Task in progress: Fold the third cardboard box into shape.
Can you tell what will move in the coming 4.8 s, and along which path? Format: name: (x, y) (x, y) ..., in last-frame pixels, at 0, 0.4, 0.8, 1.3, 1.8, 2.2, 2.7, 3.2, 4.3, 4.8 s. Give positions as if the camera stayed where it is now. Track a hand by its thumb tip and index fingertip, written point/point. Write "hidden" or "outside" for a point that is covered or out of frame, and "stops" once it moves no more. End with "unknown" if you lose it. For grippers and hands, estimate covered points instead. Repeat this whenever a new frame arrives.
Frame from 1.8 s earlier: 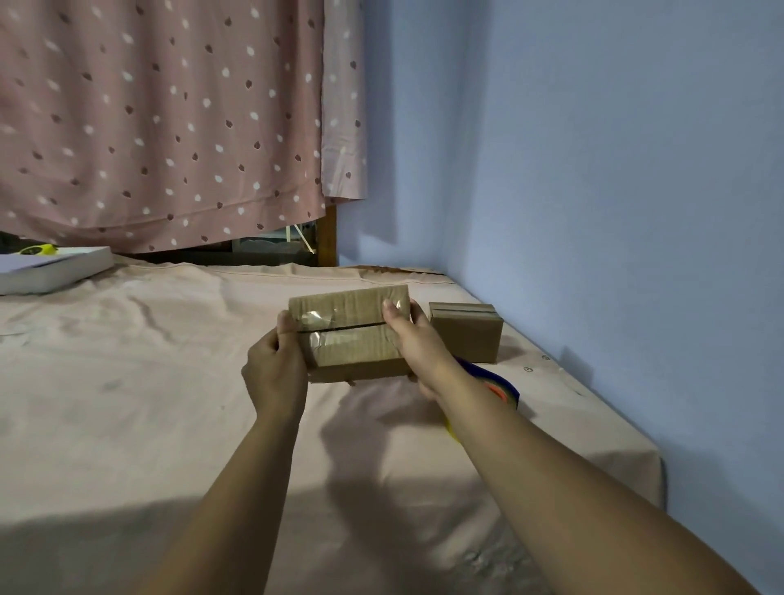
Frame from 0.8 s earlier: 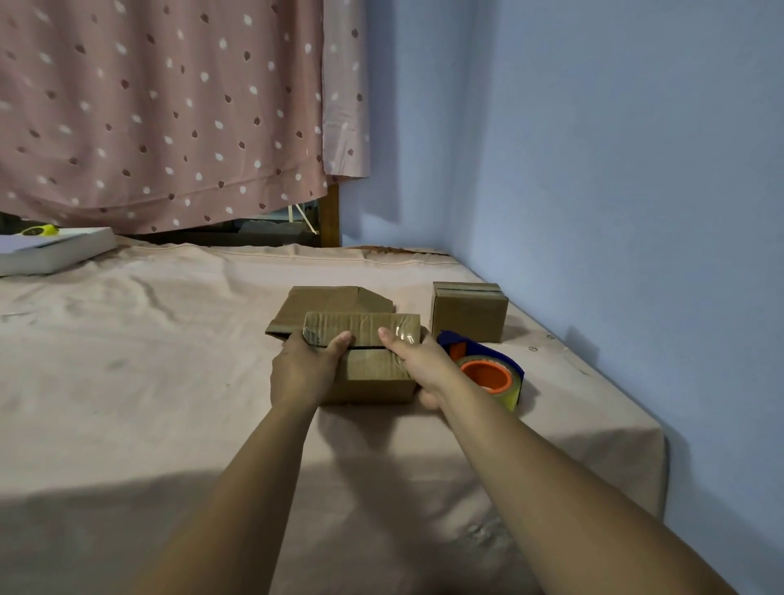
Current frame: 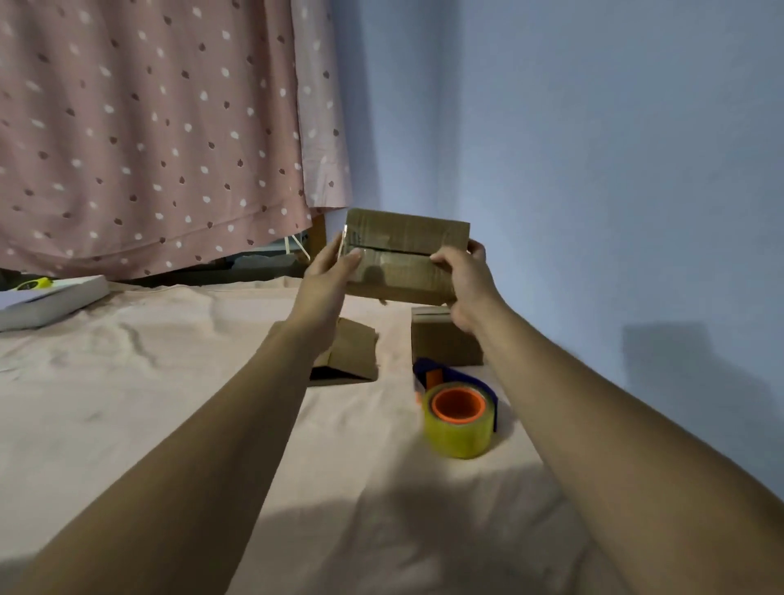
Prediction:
small brown cardboard box: (404, 256) (480, 309) (468, 297) (448, 292) (421, 309) (432, 334) (429, 328) (438, 330) stops
small brown cardboard box: (337, 350) (337, 350) (337, 350) (337, 350) (337, 350) (337, 350) (337, 350) (310, 344) (291, 337) (281, 339)
left hand: (358, 251)/(352, 234) (446, 270)/(443, 269) (442, 282)/(430, 281) (414, 283)/(411, 293) (371, 279)/(378, 305) (402, 308)/(397, 330) (361, 316)/(355, 307) (266, 358)/(234, 363) (256, 361)/(257, 353) (271, 359)/(237, 334)
right hand: (432, 255)/(448, 245) (516, 260)/(519, 289) (505, 261)/(505, 281) (477, 278)/(479, 276) (457, 273)/(464, 307) (452, 297)/(467, 306) (426, 286)/(433, 275) (327, 366)/(350, 351) (356, 343)/(358, 334) (354, 335)/(352, 320)

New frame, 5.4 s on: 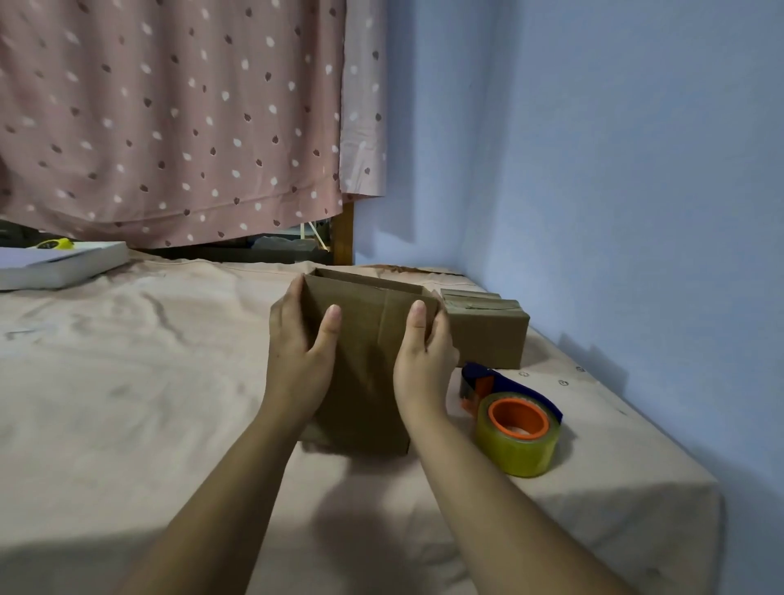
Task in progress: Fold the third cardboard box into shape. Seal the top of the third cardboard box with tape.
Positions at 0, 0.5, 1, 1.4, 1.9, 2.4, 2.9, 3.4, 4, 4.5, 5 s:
small brown cardboard box: (365, 364) (358, 378) (355, 382) (356, 385) (356, 388) stops
blue and orange tape dispenser with yellowish tape roll: (514, 422) (514, 422) (514, 422) (514, 422) (514, 422) (514, 422) (514, 422) (510, 424) (495, 398) (454, 266) (388, 285)
left hand: (331, 302)/(301, 266) (315, 317)/(316, 313) (304, 321)/(317, 334) (307, 318)/(290, 289) (307, 322)/(289, 283) (311, 319)/(320, 319) (393, 329)/(383, 317) (389, 327)/(375, 316) (390, 327)/(378, 314) (379, 316)/(376, 314) (372, 248)/(369, 259)
right hand: (420, 301)/(429, 287) (408, 316)/(400, 315) (394, 320)/(400, 333) (404, 327)/(413, 305) (403, 330)/(415, 286) (409, 332)/(391, 335) (420, 334)/(415, 310) (503, 404)/(477, 346) (493, 393)/(488, 388) (466, 270)/(468, 254) (408, 270)/(404, 221)

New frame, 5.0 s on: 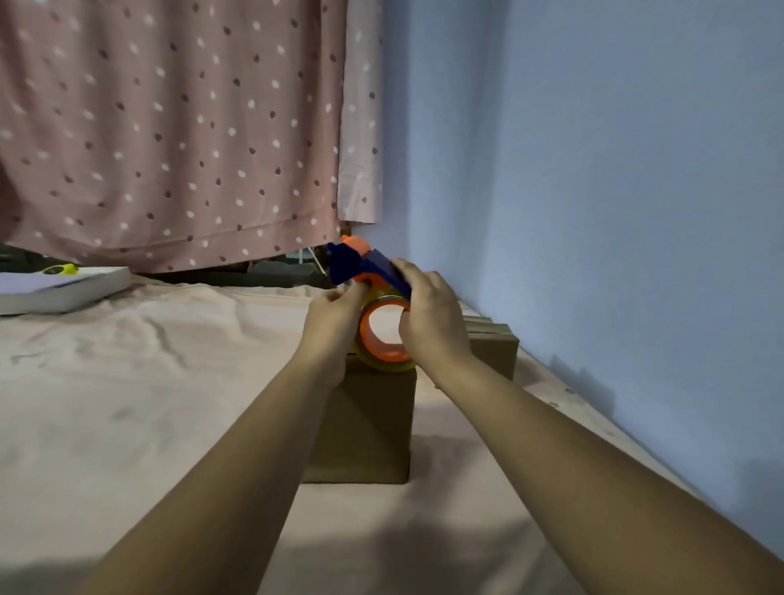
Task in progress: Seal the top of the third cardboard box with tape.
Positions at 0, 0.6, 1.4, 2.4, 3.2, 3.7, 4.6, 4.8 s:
blue and orange tape dispenser with yellowish tape roll: (382, 312) (391, 311) (348, 307) (350, 309) (342, 310) (353, 313) (405, 313) (415, 313)
left hand: (368, 277)/(365, 287) (312, 289)/(318, 292) (285, 339)/(289, 352) (358, 357)/(328, 325) (360, 373)/(330, 337) (361, 374)/(332, 334) (356, 375)/(328, 332) (355, 376)/(326, 333)
right hand: (401, 298)/(398, 253) (406, 311)/(420, 261) (369, 311)/(396, 300) (373, 318)/(402, 294) (364, 307)/(375, 261) (376, 299)/(355, 249) (424, 309)/(426, 272) (419, 325)/(440, 297)

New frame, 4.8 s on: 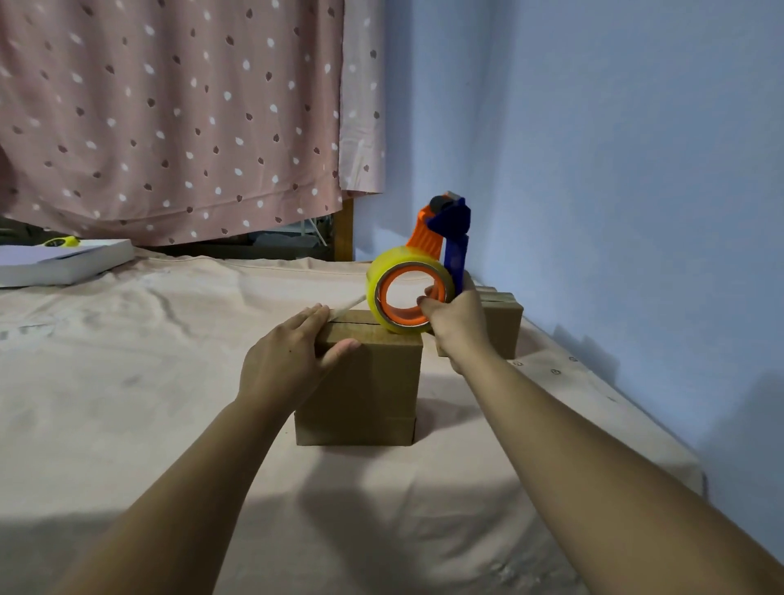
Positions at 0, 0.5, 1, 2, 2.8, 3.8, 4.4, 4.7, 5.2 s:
small brown cardboard box: (359, 378) (361, 377) (362, 378) (352, 374) (341, 375) (337, 374) stops
blue and orange tape dispenser with yellowish tape roll: (418, 275) (449, 280) (459, 328) (458, 349) (458, 337) (492, 368) (473, 369) (470, 352) (462, 328)
left hand: (358, 340)/(328, 299) (359, 341)/(334, 309) (358, 341)/(333, 313) (398, 358)/(390, 308) (399, 382)/(401, 305) (401, 373)/(407, 303) (407, 370)/(419, 307) (404, 371)/(414, 323) (409, 368)/(417, 301)
right hand: (422, 290)/(443, 263) (476, 279)/(461, 238) (482, 343)/(478, 297) (446, 373)/(476, 344) (473, 357)/(481, 320) (517, 371)/(498, 319) (477, 365)/(472, 328) (476, 325)/(460, 308) (455, 288)/(440, 282)

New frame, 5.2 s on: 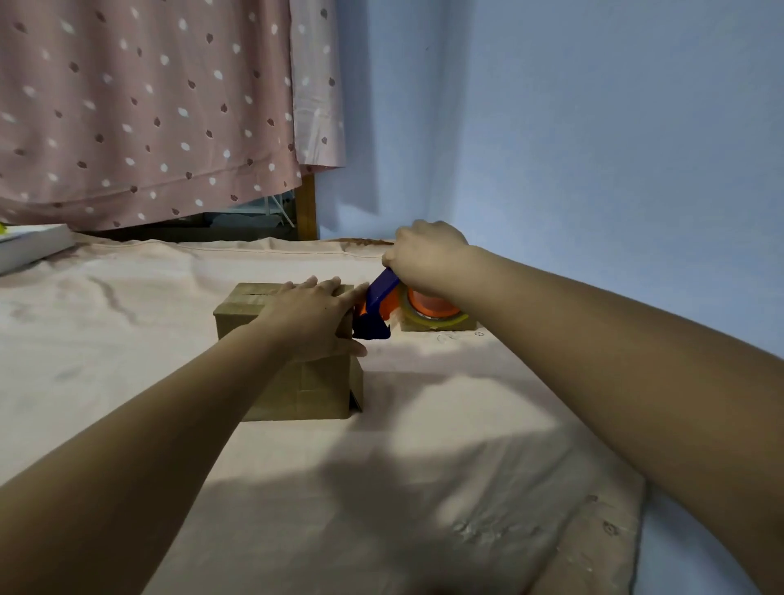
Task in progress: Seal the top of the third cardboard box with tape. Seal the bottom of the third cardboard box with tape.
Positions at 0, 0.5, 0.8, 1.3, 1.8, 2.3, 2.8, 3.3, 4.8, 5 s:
small brown cardboard box: (289, 352) (291, 352) (290, 352) (287, 353) (283, 355) (281, 352) (277, 354) (275, 354) (272, 307) (291, 321)
blue and orange tape dispenser with yellowish tape roll: (416, 299) (418, 297) (419, 300) (403, 295) (407, 298) (432, 304) (451, 349) (436, 377) (444, 367) (444, 367)
left hand: (365, 343)/(371, 274) (364, 332)/(373, 275) (363, 332)/(369, 281) (363, 333)/(366, 296) (331, 356)/(357, 305) (332, 345)/(348, 311) (327, 343)/(346, 322) (323, 358)/(349, 284) (313, 331)/(325, 259) (333, 357)/(349, 294)
right hand: (407, 259)/(393, 254) (405, 267)/(384, 259) (403, 266)/(388, 260) (393, 263)/(386, 261) (394, 270)/(387, 264) (425, 276)/(418, 269) (457, 325)/(467, 332) (450, 371)/(451, 372) (365, 271)/(346, 304) (349, 271)/(341, 328)

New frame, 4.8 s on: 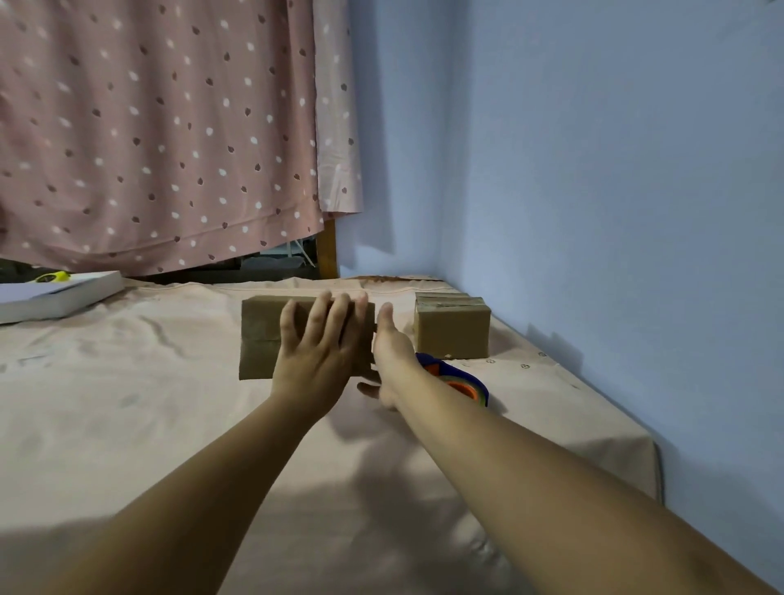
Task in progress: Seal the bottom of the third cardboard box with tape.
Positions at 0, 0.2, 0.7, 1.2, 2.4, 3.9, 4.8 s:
small brown cardboard box: (307, 337) (323, 349) (328, 369) (341, 367) (343, 371) stops
left hand: (341, 357)/(352, 296) (358, 380)/(371, 325) (294, 331)/(257, 311) (304, 333)/(310, 349) (304, 338)/(277, 322) (349, 347)/(345, 351) (350, 347)/(345, 356)
right hand: (384, 305)/(368, 334) (371, 305)/(364, 355) (360, 403)/(374, 328) (372, 327)/(373, 344) (361, 336)/(368, 342) (363, 337)/(361, 336) (456, 395)/(443, 382)

